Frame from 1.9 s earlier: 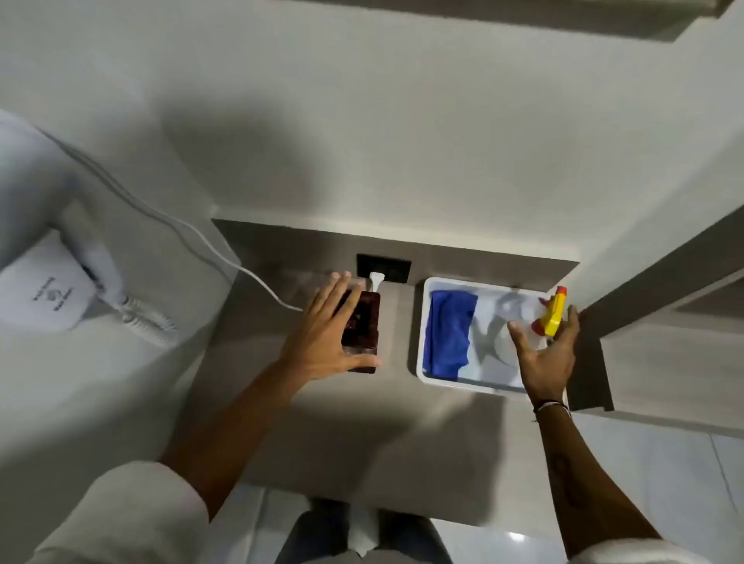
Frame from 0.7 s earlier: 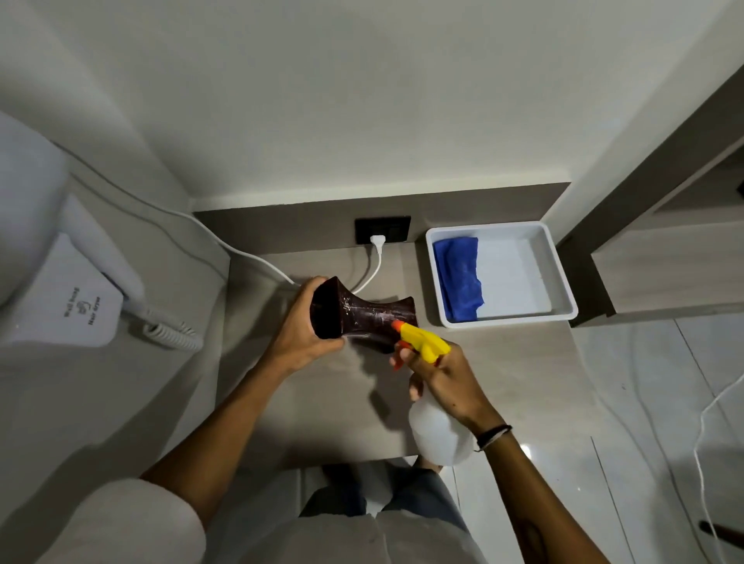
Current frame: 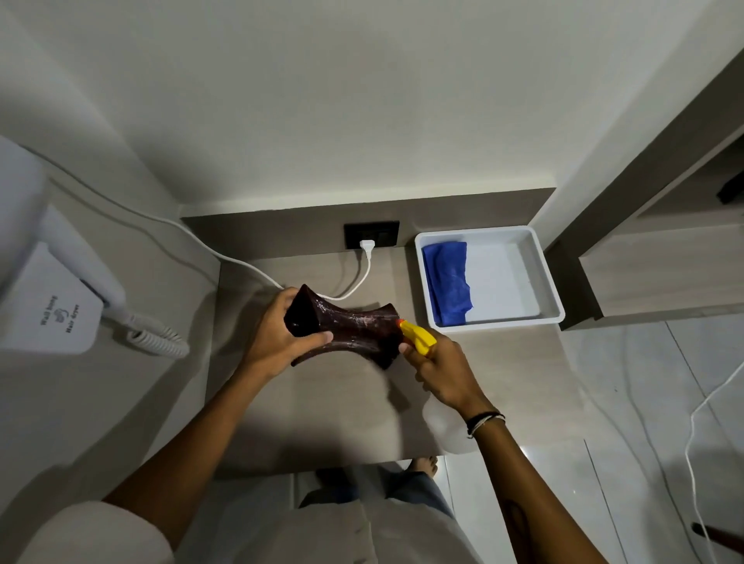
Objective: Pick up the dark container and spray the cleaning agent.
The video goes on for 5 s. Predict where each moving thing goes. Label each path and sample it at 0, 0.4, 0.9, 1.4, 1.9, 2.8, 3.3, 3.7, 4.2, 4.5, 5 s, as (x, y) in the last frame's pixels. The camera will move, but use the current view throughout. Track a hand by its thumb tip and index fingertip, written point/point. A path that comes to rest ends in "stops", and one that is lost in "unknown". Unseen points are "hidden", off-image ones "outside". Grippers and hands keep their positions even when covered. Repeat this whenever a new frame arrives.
dark red vase-shaped container: (344, 328) (341, 335) (344, 331) (341, 340) (341, 334) (348, 335) (345, 335) (345, 334) (358, 331) (371, 321) (380, 314)
spray bottle with yellow trigger head: (442, 401) (433, 402) (422, 400) (448, 400) (439, 400) (445, 405) (439, 404) (426, 403) (486, 359) (521, 278) (513, 266)
left hand: (331, 337)/(309, 297) (326, 328)/(304, 294) (327, 360)/(314, 297) (324, 315)/(298, 315) (338, 348)/(301, 292) (341, 366)/(314, 307) (340, 368)/(317, 308) (328, 374)/(318, 306) (344, 363)/(331, 292) (374, 351)/(353, 285) (392, 345)/(361, 279)
right hand: (402, 343)/(405, 331) (384, 347)/(381, 321) (372, 349)/(366, 326) (406, 343)/(406, 335) (387, 347)/(385, 331) (400, 348)/(406, 338) (388, 349)/(386, 327) (373, 350)/(368, 326) (469, 304)/(470, 295) (524, 244)/(532, 226) (520, 241)/(548, 220)

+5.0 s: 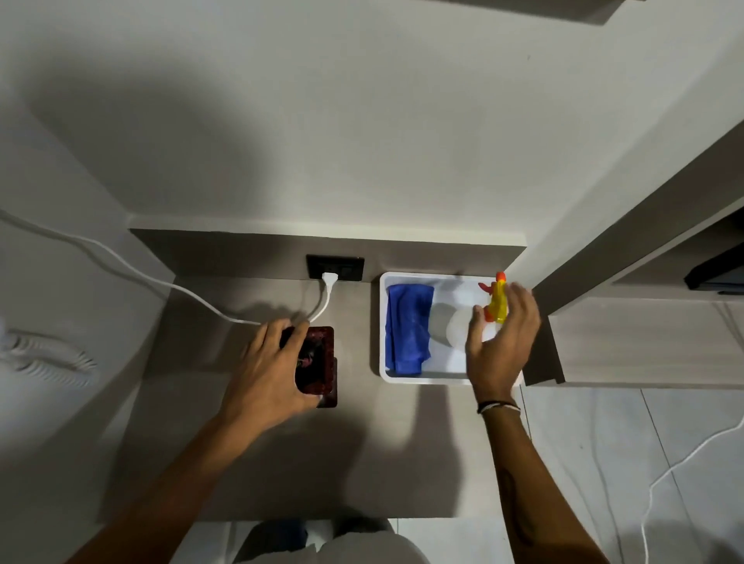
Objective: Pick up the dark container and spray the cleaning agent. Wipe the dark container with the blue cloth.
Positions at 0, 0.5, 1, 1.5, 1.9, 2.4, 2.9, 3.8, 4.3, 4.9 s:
dark red vase-shaped container: (316, 364) (316, 364) (316, 364) (278, 393) (258, 391) (262, 390) (299, 393) (270, 393) (277, 394) (269, 396)
blue cloth: (408, 329) (408, 329) (408, 313) (384, 419) (302, 394) (323, 388) (266, 370) (346, 406) (323, 382) (312, 381)
left hand: (324, 400)/(304, 323) (342, 395)/(307, 316) (336, 392)/(307, 319) (264, 421)/(262, 347) (238, 421)/(242, 348) (243, 420)/(247, 346) (250, 416)/(251, 348) (250, 440)/(250, 355) (255, 435)/(254, 361) (244, 434)/(246, 368)
right hand: (476, 303)/(507, 285) (390, 325)/(403, 291) (405, 328)/(406, 291) (392, 429)/(405, 391) (310, 442)/(307, 376) (323, 430)/(330, 371) (258, 421)/(269, 363) (342, 432)/(363, 382) (312, 431)/(321, 377) (319, 444)/(307, 383)

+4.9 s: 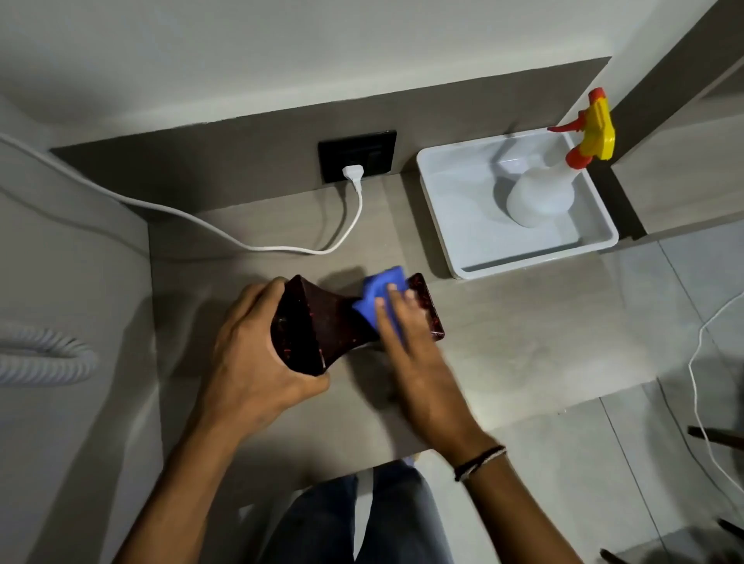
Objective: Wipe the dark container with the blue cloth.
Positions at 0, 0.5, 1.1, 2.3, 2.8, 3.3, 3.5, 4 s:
dark red vase-shaped container: (346, 322) (358, 333) (363, 319) (361, 317) (359, 299) (353, 309) (388, 302) (345, 314)
blue cloth: (380, 298) (437, 325) (398, 302) (439, 319) (424, 293) (405, 287) (329, 288) (397, 289)
left hand: (330, 377)/(300, 297) (327, 313)/(289, 261) (348, 370)/(322, 277) (346, 363)/(311, 293) (355, 375)/(309, 258) (326, 362)/(297, 269) (333, 354)/(312, 271) (323, 368)/(294, 277)
right hand: (416, 366)/(386, 296) (450, 331)/(448, 273) (409, 365)/(409, 296) (459, 353)/(452, 286) (432, 317)/(441, 252) (430, 337)/(419, 274) (360, 386)/(345, 290) (426, 357)/(406, 282)

